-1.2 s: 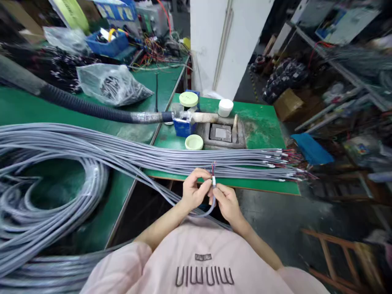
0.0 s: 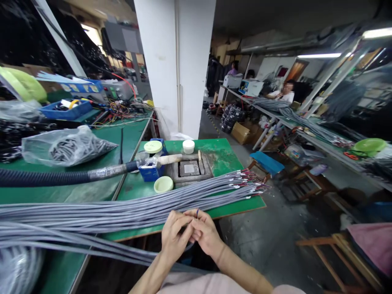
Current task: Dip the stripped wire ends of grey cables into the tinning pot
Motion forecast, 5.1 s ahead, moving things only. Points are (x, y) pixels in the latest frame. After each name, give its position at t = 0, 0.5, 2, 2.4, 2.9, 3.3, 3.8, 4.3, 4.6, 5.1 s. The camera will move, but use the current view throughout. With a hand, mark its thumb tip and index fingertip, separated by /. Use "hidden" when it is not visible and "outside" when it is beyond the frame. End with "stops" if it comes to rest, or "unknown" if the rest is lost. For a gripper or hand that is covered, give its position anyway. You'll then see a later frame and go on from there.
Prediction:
grey cable with stripped wire ends: (191, 243) (193, 240) (186, 244) (181, 238) (180, 210) (181, 211) (182, 211) (186, 200) (187, 194) (187, 191)
left hand: (192, 221)/(194, 221) (195, 223)/(198, 223) (192, 218)/(191, 223) (182, 209)/(184, 212) (156, 205)/(151, 196) (154, 198)/(153, 200) (151, 195)/(154, 189) (151, 196)/(155, 190) (150, 195)/(152, 190) (150, 195)/(151, 187)
right hand: (192, 221)/(186, 216) (196, 217)/(194, 217) (194, 219)/(193, 223) (186, 207)/(186, 212) (168, 175)/(175, 179) (166, 179)/(170, 182) (168, 180)/(170, 182) (178, 169)/(182, 173) (189, 166)/(191, 169) (190, 166)/(191, 168)

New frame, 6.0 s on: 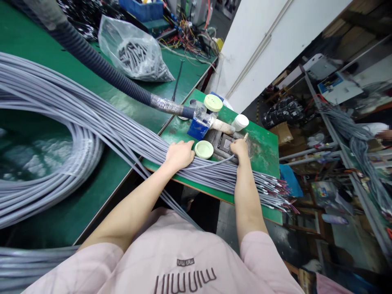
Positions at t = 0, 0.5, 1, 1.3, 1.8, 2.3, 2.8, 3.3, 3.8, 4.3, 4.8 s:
grey cable with stripped wire ends: (216, 163) (223, 182) (224, 213) (225, 216) (223, 215) (222, 208) (209, 185) (206, 181) (219, 164) (215, 161) (214, 160)
left hand: (191, 150)/(192, 143) (191, 150)/(193, 142) (211, 176)/(214, 176) (217, 183)/(220, 182) (230, 194)/(227, 186) (232, 189)/(228, 188) (190, 147)/(190, 145) (191, 149)/(190, 146) stops
right hand: (232, 145)/(231, 145) (245, 154)/(245, 161) (246, 187)/(245, 197) (244, 190)/(243, 202) (239, 189)/(237, 197) (234, 182)/(231, 187) (214, 147)/(220, 151) (209, 148)/(209, 150) (235, 141)/(235, 145) (233, 145)/(233, 146) (232, 143)/(232, 143)

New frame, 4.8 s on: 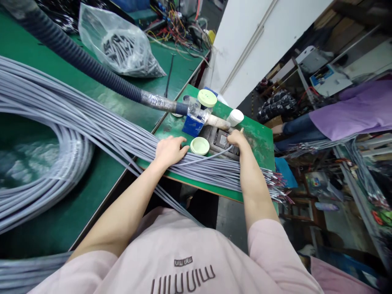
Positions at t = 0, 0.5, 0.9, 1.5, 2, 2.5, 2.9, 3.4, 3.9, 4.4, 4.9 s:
grey cable with stripped wire ends: (211, 157) (219, 173) (229, 214) (219, 213) (216, 220) (217, 222) (218, 221) (214, 219) (214, 215) (215, 219) (214, 221)
left hand: (189, 146)/(186, 141) (190, 146)/(186, 140) (222, 187)/(219, 179) (231, 205)/(224, 206) (230, 192)/(227, 186) (225, 188)/(217, 183) (227, 187)/(220, 184) (232, 193)/(230, 179) (231, 198)/(227, 203) (233, 208)/(229, 210) (229, 203)/(225, 205)
right hand: (228, 139)/(229, 139) (243, 140)/(240, 150) (244, 184)/(237, 190) (233, 191)/(227, 193) (226, 194)/(220, 198) (229, 197)/(219, 196) (231, 199)/(219, 197) (227, 201)/(216, 203) (232, 196)/(229, 197) (241, 181)/(235, 189) (231, 190)/(226, 198)

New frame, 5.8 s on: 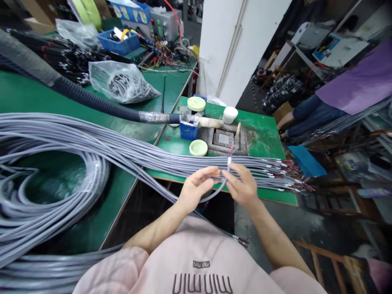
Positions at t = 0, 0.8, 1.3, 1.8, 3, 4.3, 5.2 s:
grey cable with stripped wire ends: (212, 195) (183, 147) (183, 154) (184, 153) (192, 130) (216, 214) (211, 211)
left hand: (215, 184)/(219, 175) (186, 157)/(187, 155) (185, 158)/(186, 155) (185, 157)/(186, 155) (187, 158)/(187, 154) (221, 187)/(223, 182) (224, 189)/(216, 194)
right hand: (228, 179)/(221, 172) (204, 128)/(205, 133) (201, 133)/(201, 138) (204, 131)/(203, 136) (233, 122)/(232, 128) (231, 199)/(222, 199) (215, 197)/(215, 203)

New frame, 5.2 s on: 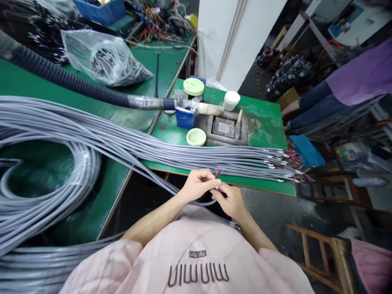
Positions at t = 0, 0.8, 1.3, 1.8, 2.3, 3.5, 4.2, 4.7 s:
grey cable with stripped wire ends: (208, 203) (207, 201) (207, 198) (211, 194) (221, 159) (219, 159) (220, 190) (220, 192)
left hand: (223, 182)/(214, 187) (214, 172)/(213, 172) (218, 171)/(215, 173) (217, 170)/(215, 172) (183, 146)/(180, 139) (183, 146)/(183, 143) stops
right hand: (213, 189)/(213, 195) (214, 188)/(213, 194) (212, 184)/(216, 174) (221, 170)/(220, 173) (238, 129)/(239, 135) (228, 127)/(230, 134) (236, 156)/(231, 170) (233, 159)/(230, 172)

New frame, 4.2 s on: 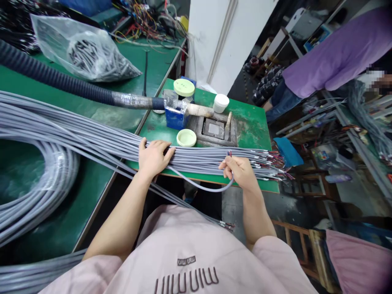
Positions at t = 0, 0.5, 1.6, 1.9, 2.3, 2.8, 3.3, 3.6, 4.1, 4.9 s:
grey cable with stripped wire ends: hidden hidden hidden (213, 178) (217, 208) (207, 213) stops
left hand: (174, 147)/(173, 145) (174, 148)/(173, 145) (204, 179)/(204, 174) (207, 181)/(205, 180) (217, 186)/(218, 181) (216, 177)/(210, 180) (207, 165)/(205, 167) (210, 168)/(208, 172) (204, 165)/(200, 166) (208, 164)/(205, 166)
right hand: (225, 156)/(221, 170) (222, 159)/(219, 172) (211, 197)/(209, 202) (231, 178)/(221, 178) (233, 188)/(226, 186) (207, 196)/(201, 196) (208, 190)/(203, 193) (207, 193)/(200, 195) (209, 190)/(203, 192) (208, 190)/(203, 192)

